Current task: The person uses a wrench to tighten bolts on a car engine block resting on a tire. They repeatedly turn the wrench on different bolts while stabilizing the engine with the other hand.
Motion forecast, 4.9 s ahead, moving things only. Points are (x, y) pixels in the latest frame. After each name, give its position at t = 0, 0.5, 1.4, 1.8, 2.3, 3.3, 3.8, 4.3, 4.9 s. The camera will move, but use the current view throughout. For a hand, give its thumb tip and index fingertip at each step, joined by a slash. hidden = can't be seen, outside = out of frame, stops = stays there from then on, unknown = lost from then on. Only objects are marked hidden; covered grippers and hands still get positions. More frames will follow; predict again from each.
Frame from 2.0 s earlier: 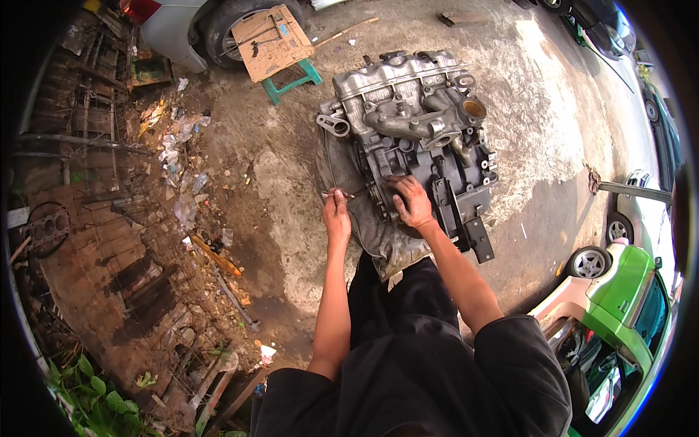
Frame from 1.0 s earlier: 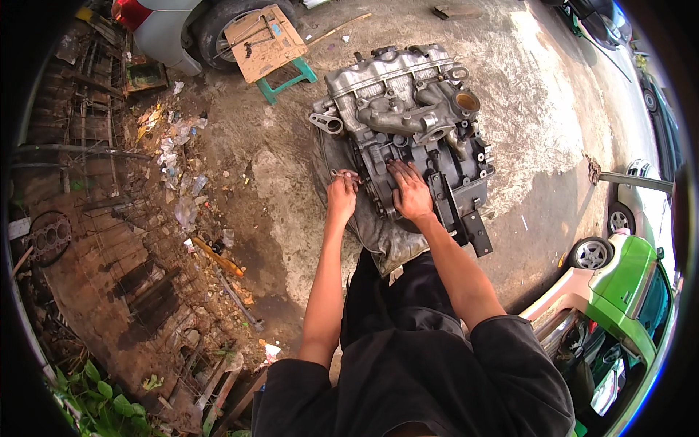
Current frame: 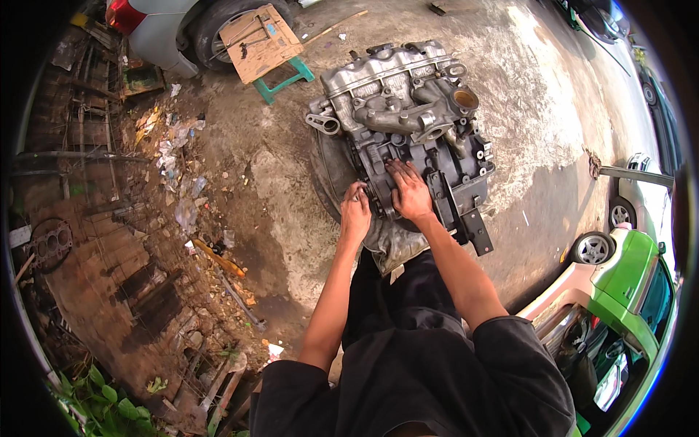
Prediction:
silver metal wrench: (359, 193) (352, 163) (338, 184) (347, 165) (347, 164) (355, 166) (352, 165) (355, 167) (368, 197)
left hand: (358, 185)/(362, 185) (356, 162)/(357, 169) (335, 176)/(343, 185) (346, 151)/(349, 167) (346, 149)/(348, 167) (359, 159)/(357, 169) (357, 157)/(356, 167) (359, 162)/(359, 170) (369, 188)/(368, 190)

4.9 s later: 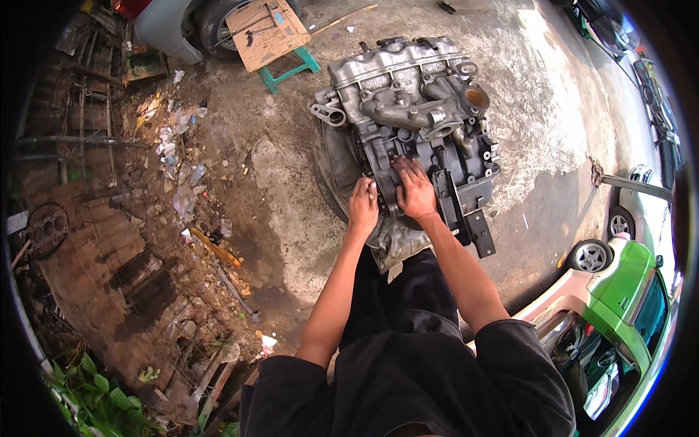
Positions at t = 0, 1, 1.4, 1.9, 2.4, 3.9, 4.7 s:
silver metal wrench: (370, 192) (342, 167) (345, 161) (353, 162) (352, 166) (359, 201) (349, 156)
left hand: (372, 183)/(371, 184) (339, 155)/(349, 168) (343, 150)/(351, 165) (356, 156)/(360, 167) (353, 159)/(359, 170) (360, 205)/(360, 196) (352, 146)/(354, 161)

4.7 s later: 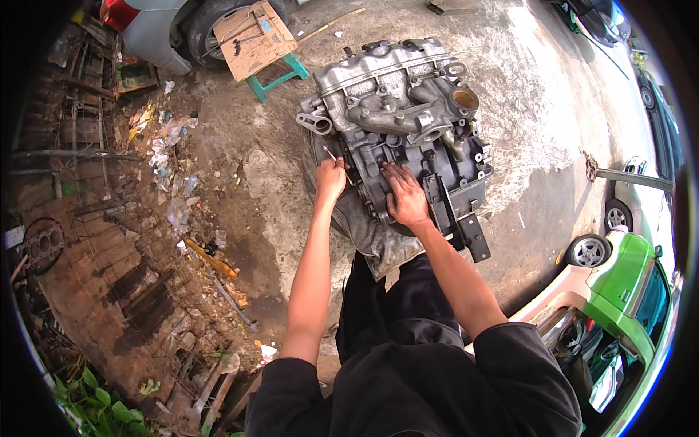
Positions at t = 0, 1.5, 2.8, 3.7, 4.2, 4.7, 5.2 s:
silver metal wrench: (339, 164) (357, 206) (338, 165) (340, 167) (340, 161) (335, 166) (346, 168)
left hand: (341, 154)/(344, 169) (359, 205)/(361, 202) (338, 154)/(342, 168) (342, 159)/(346, 171) (345, 155)/(347, 169) (340, 159)/(343, 172) (349, 167)/(351, 173)

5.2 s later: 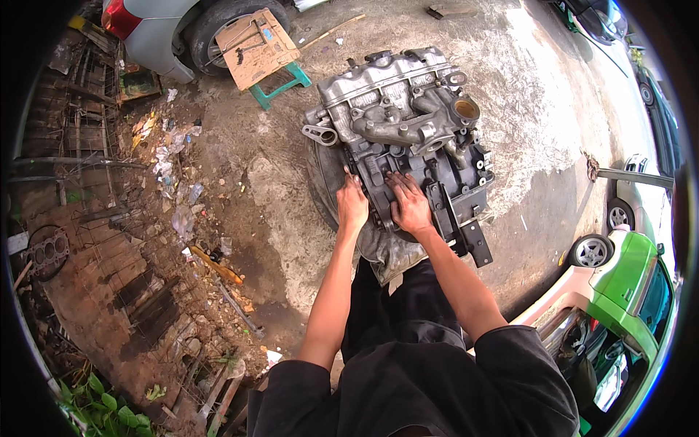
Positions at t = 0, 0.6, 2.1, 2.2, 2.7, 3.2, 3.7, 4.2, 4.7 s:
silver metal wrench: (351, 177) (362, 201) (344, 185) (344, 184) (345, 181) (346, 177) (354, 182) (359, 201) (345, 178)
left hand: (354, 176)/(356, 182) (363, 196)/(365, 197) (334, 171)/(344, 185) (333, 170)/(345, 184) (337, 162)/(347, 176) (338, 160)/(350, 177) (345, 173)/(355, 186) (360, 193)/(366, 199) (333, 150)/(343, 169)

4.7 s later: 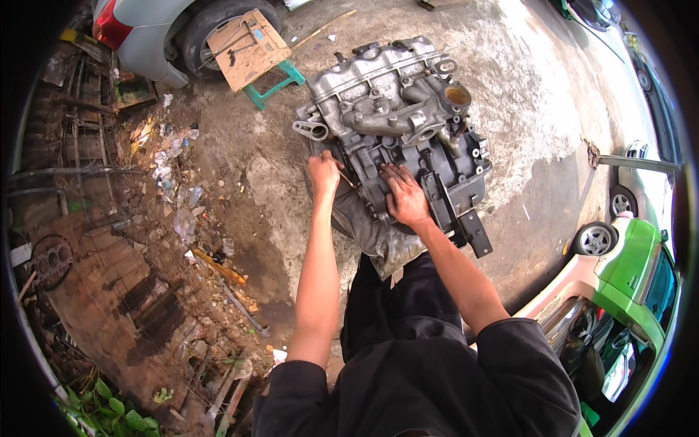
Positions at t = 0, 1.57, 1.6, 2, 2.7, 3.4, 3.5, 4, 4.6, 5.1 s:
silver metal wrench: (340, 173) (339, 174) (339, 174) (345, 171) (361, 205) (356, 209) (357, 210) (328, 184) (340, 181) (342, 178)
left hand: (326, 145)/(338, 164) (326, 154)/(336, 168) (327, 153)/(336, 167) (344, 160)/(350, 175) (373, 215)/(372, 213) (360, 226)/(361, 224) (359, 228)/(358, 226) (313, 170)/(319, 185) (322, 160)/(325, 176) (326, 154)/(328, 173)

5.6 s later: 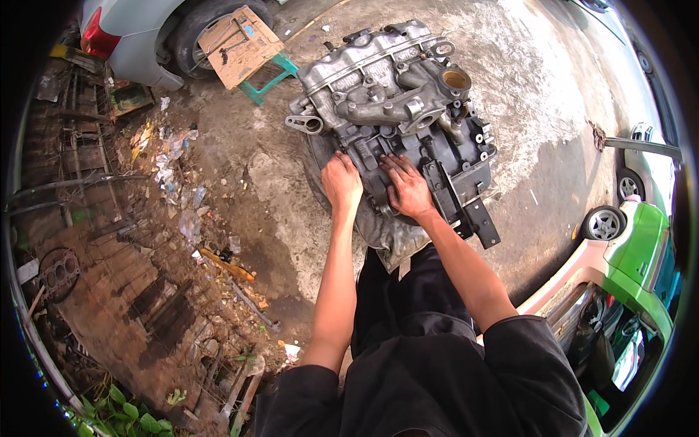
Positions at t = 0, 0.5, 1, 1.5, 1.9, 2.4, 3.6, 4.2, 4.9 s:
silver metal wrench: (347, 166) (359, 189) (360, 200) (361, 200) (341, 172) (361, 202) (341, 170) (342, 165) (348, 173)
left hand: (341, 148)/(344, 167) (366, 188)/(366, 194) (375, 217)/(373, 216) (366, 203)/(366, 199) (338, 161)/(344, 172) (362, 207)/(363, 205) (323, 149)/(337, 164) (320, 144)/(343, 158) (338, 158)/(344, 163)

